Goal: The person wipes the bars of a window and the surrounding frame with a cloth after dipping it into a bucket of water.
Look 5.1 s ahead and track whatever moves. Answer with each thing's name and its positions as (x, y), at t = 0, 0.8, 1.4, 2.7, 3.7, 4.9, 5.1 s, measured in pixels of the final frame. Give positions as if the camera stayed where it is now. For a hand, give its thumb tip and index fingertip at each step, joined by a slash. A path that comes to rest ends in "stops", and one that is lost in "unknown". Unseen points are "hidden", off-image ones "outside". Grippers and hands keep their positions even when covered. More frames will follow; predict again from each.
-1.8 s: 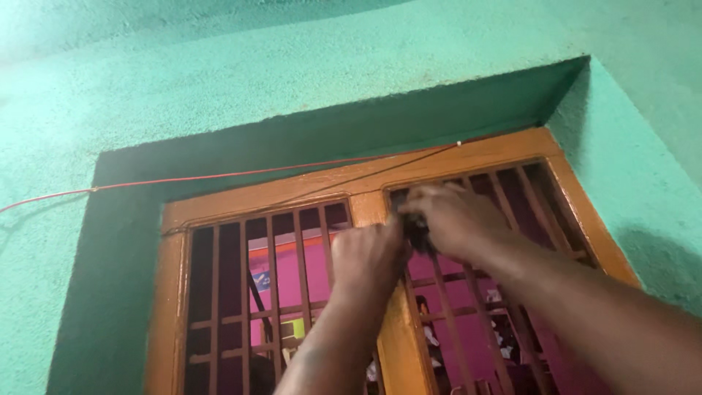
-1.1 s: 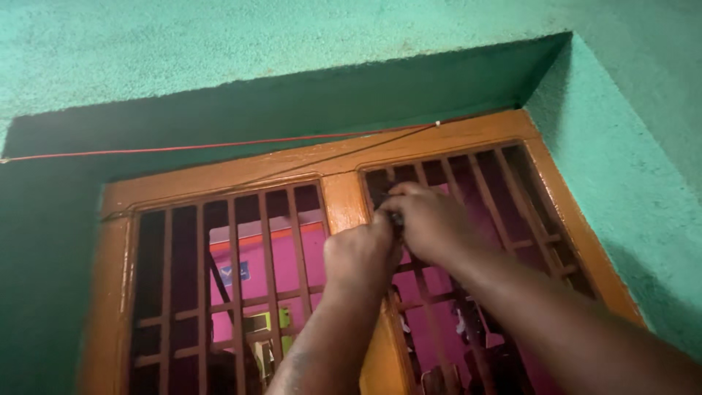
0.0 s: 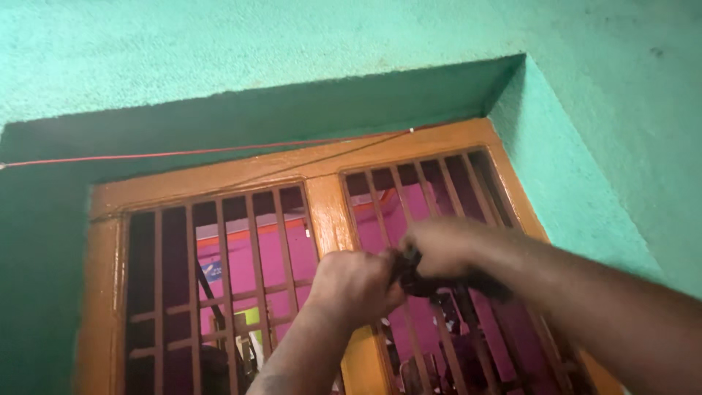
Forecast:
dark cloth: (415, 273) (385, 171) (388, 186) (441, 221) (436, 166) (457, 222) (473, 214)
left hand: (400, 286)/(381, 269) (386, 197)/(372, 177) (377, 211)/(376, 193) (431, 246)/(413, 220) (429, 183)/(420, 177) (454, 237)/(433, 227) (464, 235)/(444, 220)
right hand: (419, 282)/(414, 272) (405, 181)/(381, 163) (403, 191)/(385, 184) (455, 217)/(427, 209) (450, 170)/(432, 167) (467, 225)/(442, 217) (481, 219)/(468, 218)

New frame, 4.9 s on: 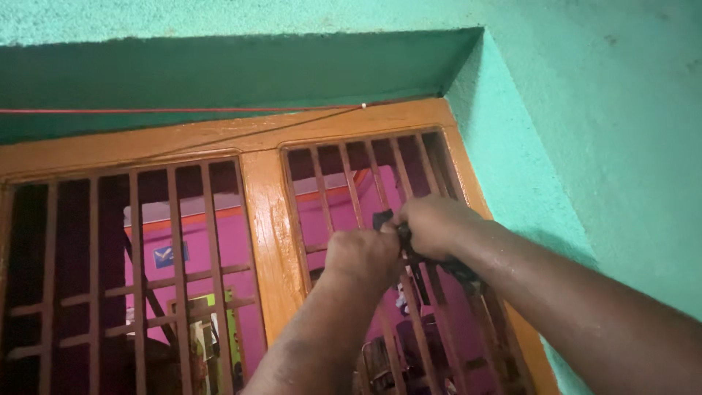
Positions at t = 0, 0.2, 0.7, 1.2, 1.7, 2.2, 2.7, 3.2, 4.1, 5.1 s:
dark cloth: (404, 236) (420, 229) (417, 174) (420, 185) (433, 210) (435, 232) (428, 148) (422, 140) (455, 209) (422, 110)
left hand: (399, 251)/(380, 239) (409, 251)/(390, 232) (400, 180)/(395, 172) (399, 200)/(397, 189) (413, 226)/(409, 214) (424, 266)/(411, 239) (416, 177)/(408, 169) (415, 154)/(405, 146) (441, 217)/(432, 204) (424, 147)/(417, 136)
right hand: (413, 240)/(389, 229) (427, 236)/(414, 233) (430, 175)/(407, 162) (429, 191)/(408, 180) (435, 213)/(419, 204) (449, 238)/(427, 225) (452, 154)/(426, 146) (440, 148)/(420, 135) (468, 214)/(453, 198) (441, 122)/(441, 124)

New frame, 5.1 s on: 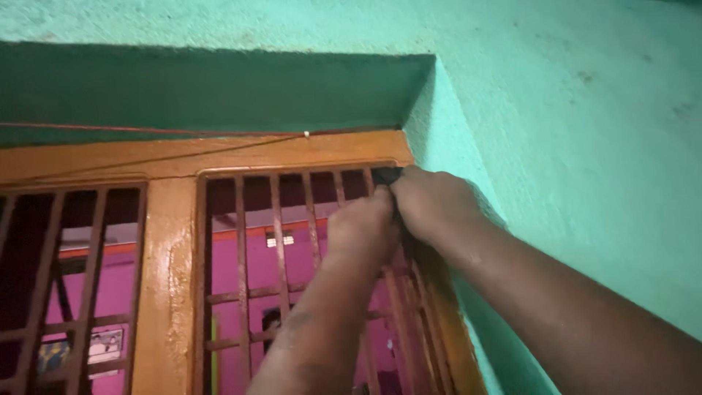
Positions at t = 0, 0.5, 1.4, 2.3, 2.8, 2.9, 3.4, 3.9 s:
dark cloth: (387, 179) (417, 251) (457, 370) (396, 347) outside (376, 380) (340, 343) (345, 359)
left hand: (388, 217)/(382, 204) (411, 284)/(403, 258) outside/(434, 385) (393, 390)/(377, 357) outside outside/(335, 360) (313, 356)/(312, 336) (327, 390)/(326, 359)
right hand: (406, 195)/(406, 194) (427, 260)/(435, 265) outside/(474, 381) (417, 383)/(408, 365) outside (389, 389)/(380, 381) (347, 340)/(330, 315) (362, 378)/(344, 356)

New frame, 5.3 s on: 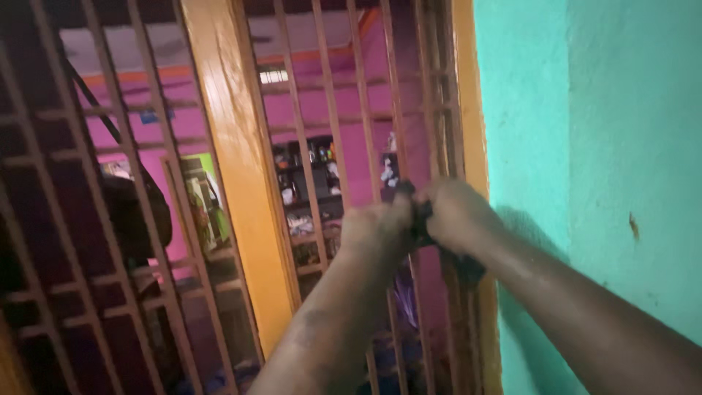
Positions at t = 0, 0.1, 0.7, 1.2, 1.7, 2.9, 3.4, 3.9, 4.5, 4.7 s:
dark cloth: (421, 222) (421, 229) (343, 93) (348, 116) (352, 142) (301, 123) (316, 65) (287, 133) (292, 128) (270, 98)
left hand: (416, 235)/(397, 214) (419, 245)/(400, 221) (331, 111)/(319, 82) (337, 134)/(324, 103) (341, 152)/(327, 125) (288, 132)/(275, 105) (301, 85)/(271, 44) (279, 142)/(266, 118) (286, 156)/(253, 110) (270, 132)/(241, 93)
right hand: (432, 221)/(419, 209) (431, 227)/(424, 222) (345, 92)/(332, 73) (353, 124)/(344, 105) (356, 143)/(346, 134) (304, 122)/(296, 116) (320, 65)/(308, 48) (298, 141)/(284, 133) (302, 132)/(288, 119) (291, 101)/(266, 89)

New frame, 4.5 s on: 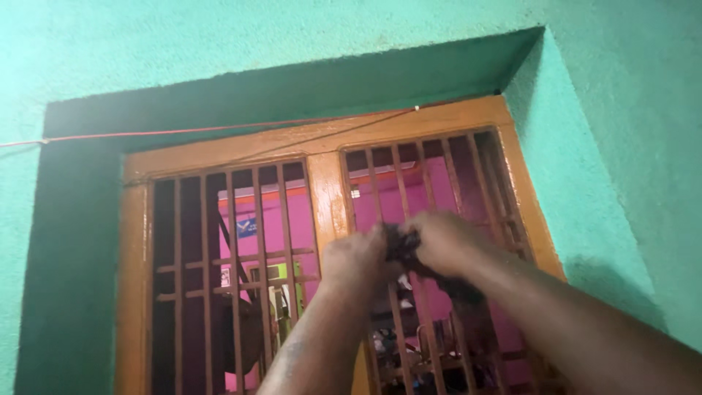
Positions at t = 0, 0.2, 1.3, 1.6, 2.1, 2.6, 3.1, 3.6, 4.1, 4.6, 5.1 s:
dark cloth: (406, 247) (389, 224) (409, 282) (409, 271) (410, 276) (411, 290) (414, 295) (415, 312) (416, 329) (414, 356) (418, 371)
left hand: (401, 271)/(375, 233) (387, 250)/(366, 219) (393, 289)/(389, 267) (395, 288)/(382, 259) (395, 287)/(387, 272) (393, 305)/(385, 281) (393, 307)/(385, 284) (399, 329)/(387, 300) (397, 342)/(385, 311) (404, 379)/(384, 336) (402, 393)/(386, 352)
right hand: (414, 251)/(402, 239) (408, 228)/(387, 218) (408, 290)/(406, 281) (403, 274)/(405, 266) (412, 283)/(401, 270) (418, 296)/(402, 279) (418, 301)/(405, 281) (422, 317)/(406, 298) (427, 334)/(409, 312) (429, 367)/(414, 343) (434, 384)/(414, 356)

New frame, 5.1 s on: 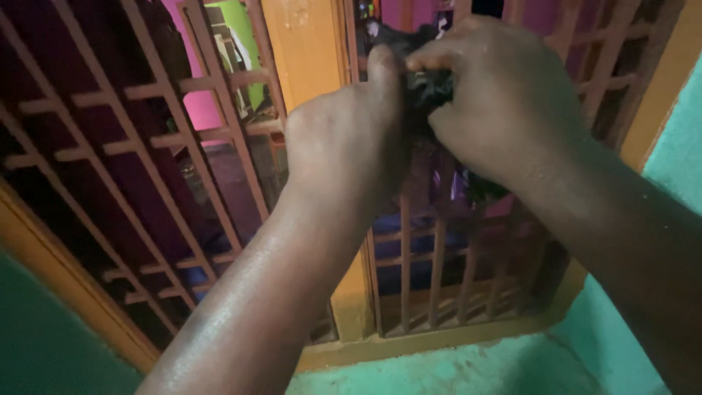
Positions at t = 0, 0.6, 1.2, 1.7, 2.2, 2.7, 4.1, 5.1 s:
dark cloth: (426, 88) (414, 159) (428, 194) (442, 229) (444, 245) (436, 254) (433, 297) (429, 322)
left hand: (390, 122)/(369, 53) (395, 193)/(372, 142) (410, 228)/(391, 181) (403, 268)/(402, 200) (425, 277)/(409, 230) (410, 277)/(403, 243) (422, 317)/(406, 286) (417, 338)/(405, 320)
right hand: (448, 109)/(422, 62) (433, 180)/(408, 143) (450, 216)/(424, 180) (462, 243)/(438, 211) (463, 262)/(439, 228) (454, 269)/(427, 239) (427, 306)/(421, 284) (428, 332)/(417, 309)

